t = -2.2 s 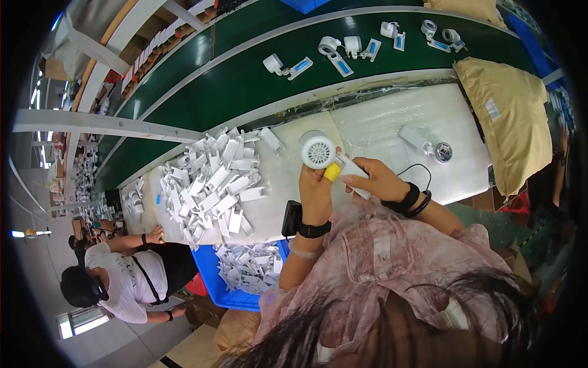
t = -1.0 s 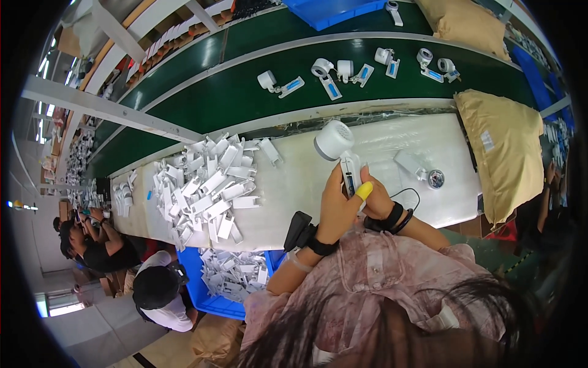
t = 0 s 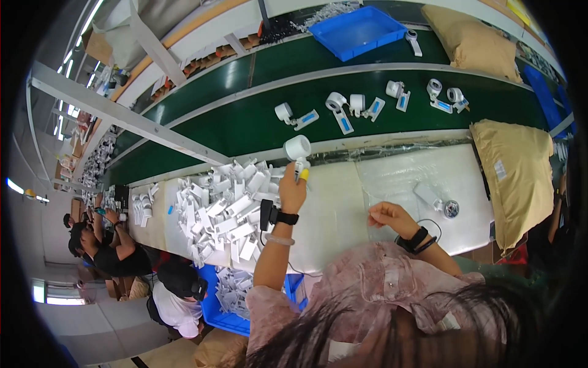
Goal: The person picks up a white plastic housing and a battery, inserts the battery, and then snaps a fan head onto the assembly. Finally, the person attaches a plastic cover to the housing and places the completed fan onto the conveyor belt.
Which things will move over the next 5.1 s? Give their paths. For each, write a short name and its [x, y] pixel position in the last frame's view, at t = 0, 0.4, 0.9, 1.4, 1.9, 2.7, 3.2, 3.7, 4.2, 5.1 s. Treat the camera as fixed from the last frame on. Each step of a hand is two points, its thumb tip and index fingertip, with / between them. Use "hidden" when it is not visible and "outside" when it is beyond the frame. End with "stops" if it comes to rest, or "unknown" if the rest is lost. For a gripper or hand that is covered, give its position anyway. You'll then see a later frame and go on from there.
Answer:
white handheld fan with cover: [299, 156] [257, 121] [209, 136] stops
white fan with open battery housing: [295, 117] [295, 117] [285, 122] [291, 131] [355, 236] [388, 216] [378, 219] [382, 216] stops
left hand: [304, 174]/[298, 161] [262, 135]/[258, 129] [285, 132]/[279, 138] [288, 134]/[291, 130] [359, 217]/[359, 219] [379, 216]/[372, 200] [365, 223]/[363, 210] [369, 219]/[371, 207] [375, 227]/[380, 211] [379, 221]/[381, 214]
right hand: [375, 213]/[370, 211] [375, 211]/[373, 214] [369, 209]/[368, 212] [368, 208]/[368, 207] [364, 219]/[359, 211] [383, 208]/[384, 204] [392, 226]/[389, 226] [389, 217]/[392, 212] stops

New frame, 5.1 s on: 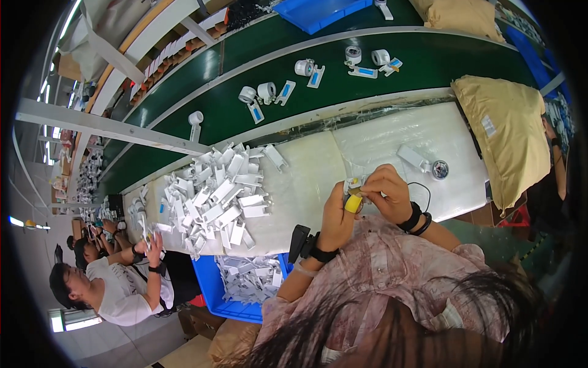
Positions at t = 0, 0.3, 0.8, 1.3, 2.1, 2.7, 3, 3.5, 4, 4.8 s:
white fan with open battery housing: [356, 191] [355, 189] [355, 185] [353, 184] [230, 131] [185, 118] [185, 118] [185, 118] hidden hidden
white fan with open battery housing: [252, 103] [252, 103] [252, 103] [252, 103] [252, 103] [226, 95] [274, 81] [308, 61] [305, 60] [348, 162]
white fan with open battery housing: [275, 93] [275, 93] [275, 93] [275, 93] [275, 93] [275, 93] [261, 80] [375, 84] stops
white fan with open battery housing: [310, 72] [310, 72] [310, 72] [310, 72] [310, 72] [310, 72] [258, 60] [376, 62] stops
white fan with open battery housing: [385, 62] [385, 62] [385, 62] [385, 62] [385, 62] [385, 62] [333, 61] [405, 71] stops
left hand: [356, 196]/[358, 188] [354, 195]/[356, 185] [354, 195]/[358, 185] [355, 193]/[358, 186] [225, 129]/[225, 127] [246, 102]/[230, 96] [296, 89]/[279, 76] [363, 71]/[359, 62] [310, 72]/[297, 55] [353, 173]/[342, 152]
right hand: [365, 193]/[365, 189] [365, 191]/[364, 188] [363, 193]/[362, 187] [360, 194]/[360, 189] [352, 186]/[347, 179] [353, 97]/[351, 79] [360, 100]/[360, 85] [412, 95]/[413, 88] [390, 146]/[388, 140] [352, 139]/[346, 151]

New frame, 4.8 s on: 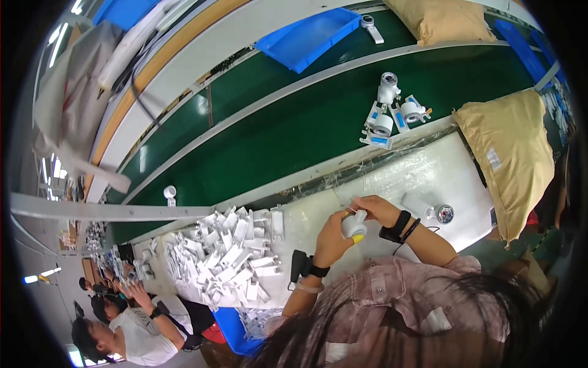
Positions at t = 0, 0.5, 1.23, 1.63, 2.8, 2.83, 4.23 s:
white fan with open battery housing: [354, 224] [365, 255] [354, 260] [358, 262] [361, 265] [361, 266] [364, 254]
left hand: [359, 236]/[346, 214] [347, 249]/[341, 222] [343, 257]/[349, 244] [354, 269]/[355, 250] [360, 272]/[356, 254] [360, 272]/[356, 254] [356, 266]/[353, 257]
right hand: [356, 199]/[350, 211] [364, 254]/[367, 257] [371, 257]/[372, 255] [369, 267]/[369, 266] [370, 268]/[368, 270] [370, 268]/[368, 270] [369, 254]/[365, 238]

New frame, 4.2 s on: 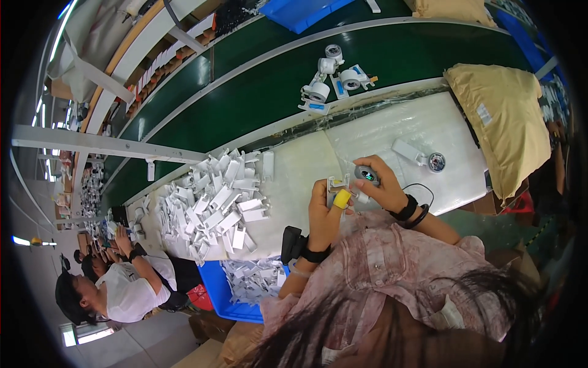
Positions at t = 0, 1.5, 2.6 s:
white fan with open battery housing: [353, 182] [342, 183] [233, 119]
left hand: [345, 193]/[341, 184] [329, 192]/[327, 188] [242, 119]/[228, 119]
right hand: [358, 183]/[354, 167] [347, 184]/[349, 159] [343, 176]/[339, 167]

